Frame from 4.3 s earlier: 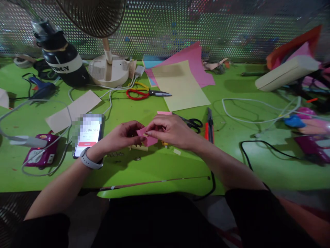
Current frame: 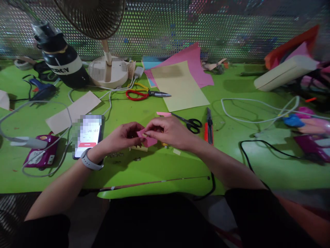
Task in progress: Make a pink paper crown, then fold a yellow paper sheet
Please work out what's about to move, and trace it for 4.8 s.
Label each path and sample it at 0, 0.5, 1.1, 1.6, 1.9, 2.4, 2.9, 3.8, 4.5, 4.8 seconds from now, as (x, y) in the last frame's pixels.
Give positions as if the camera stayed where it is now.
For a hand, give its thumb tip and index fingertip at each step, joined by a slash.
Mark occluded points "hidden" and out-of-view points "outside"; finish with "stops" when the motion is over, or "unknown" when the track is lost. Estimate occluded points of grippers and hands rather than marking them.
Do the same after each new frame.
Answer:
pink paper cutout: (151, 135) (151, 136) (152, 132) (149, 111) (142, 101) (142, 104) (145, 105) (132, 98) (132, 100) (136, 102)
yellow hot glue gun: (167, 144) (167, 144) (167, 144) (167, 144) (167, 144) (167, 144) (167, 144) (170, 133) (167, 134) (166, 138)
left hand: (145, 142)/(146, 136) (146, 142)/(146, 136) (147, 140)/(146, 134) (139, 121)/(134, 125) (130, 112)/(128, 116) (129, 111)/(129, 117) (134, 116)/(133, 119) (114, 100)/(127, 109) (127, 112)/(128, 114) (134, 119)/(136, 115)
right hand: (145, 133)/(145, 135) (144, 134)/(145, 135) (150, 122)/(153, 121) (162, 113)/(165, 115) (151, 126)/(152, 127) (150, 130)/(150, 131) (179, 128)/(176, 122) (176, 137)/(171, 129) (165, 135)/(162, 133) (153, 127)/(149, 121)

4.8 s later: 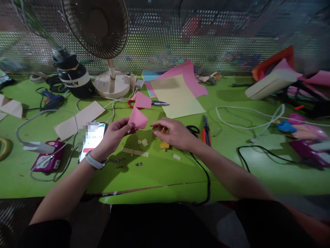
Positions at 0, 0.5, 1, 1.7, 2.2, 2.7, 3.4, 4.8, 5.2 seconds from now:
pink paper cutout: (138, 110) (139, 113) (141, 112) (139, 112) (141, 112) (134, 110) (138, 107) (158, 118) (157, 118)
yellow hot glue gun: (165, 139) (165, 139) (165, 139) (165, 139) (165, 139) (165, 139) (170, 137) (172, 142) (172, 141)
left hand: (137, 125)/(138, 122) (139, 131)/(144, 127) (140, 130)/(142, 128) (131, 118)/(135, 123) (134, 120)/(140, 126) (130, 117)/(134, 120) (135, 121)/(135, 119) (146, 136)/(146, 136) (147, 136)/(146, 136)
right hand: (154, 132)/(150, 128) (143, 126)/(148, 129) (144, 125)/(150, 129) (151, 121)/(150, 123) (135, 137)/(132, 136) (147, 132)/(145, 133) (176, 146)/(169, 135) (163, 153)/(172, 151) (163, 153)/(173, 152)

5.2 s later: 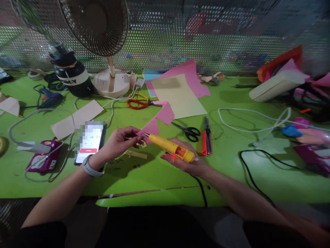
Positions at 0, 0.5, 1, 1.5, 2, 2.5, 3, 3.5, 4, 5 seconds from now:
pink paper cutout: (156, 120) (157, 120) (157, 120) (157, 120) (156, 121) (156, 120) (157, 119) (156, 119) (138, 104) (138, 110)
left hand: (145, 139)/(144, 138) (144, 139)/(145, 138) (145, 139)/(145, 138) (145, 139)/(144, 138) (145, 139)/(144, 139) (144, 138)/(145, 138) (144, 138)/(145, 138) (144, 138)/(144, 137) (131, 121)/(129, 120) (132, 124)/(131, 124)
right hand: (161, 157)/(172, 155) (160, 158)/(172, 155) (160, 157)/(170, 155) (160, 157)/(172, 155) (160, 158)/(172, 156) (160, 156)/(172, 155) (160, 156)/(171, 155) (160, 157)/(172, 156) (170, 151)/(171, 142) (145, 130)/(146, 130)

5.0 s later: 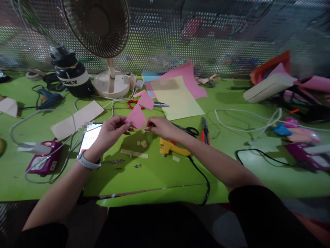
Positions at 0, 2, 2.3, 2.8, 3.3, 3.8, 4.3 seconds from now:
pink paper cutout: (140, 111) (130, 102) (131, 104) (145, 114) (153, 115) stops
small pale yellow paper piece: (143, 131) hidden hidden (147, 125) (145, 127) stops
left hand: (134, 124)/(133, 124) (125, 117)/(124, 116) (126, 119)/(125, 117) (140, 129)/(138, 128) (144, 134)/(143, 134) stops
right hand: (145, 130)/(146, 130) (116, 127)/(114, 122) (136, 128)/(139, 127) (145, 124)/(150, 122) (145, 128)/(145, 128) (145, 129)/(144, 128) (146, 130)/(143, 130)

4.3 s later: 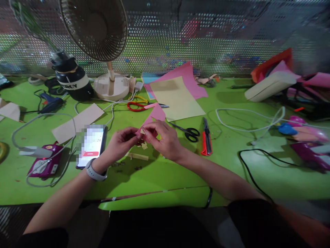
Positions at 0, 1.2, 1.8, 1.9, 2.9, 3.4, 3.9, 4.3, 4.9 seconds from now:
pink paper cutout: (154, 118) (155, 118) (156, 119) (156, 119) (153, 143) (152, 145) (152, 144) (150, 142) (131, 99)
small pale yellow paper piece: (143, 131) (142, 133) hidden hidden (147, 143) (145, 143) (144, 143) (143, 143) (131, 128)
left hand: (145, 138)/(144, 137) (143, 137)/(144, 138) (144, 138)/(144, 141) (144, 137)/(143, 141) (146, 146)/(144, 150) (149, 148)/(146, 153) (149, 147)/(146, 148) (149, 149)/(144, 148) (123, 117)/(121, 121)
right hand: (145, 132)/(142, 132) (144, 134)/(140, 134) (144, 134)/(142, 132) (144, 132)/(143, 130) (148, 143)/(142, 135) (149, 145)/(139, 137) (151, 141)/(141, 135) (151, 139)/(141, 134) (156, 120)/(160, 124)

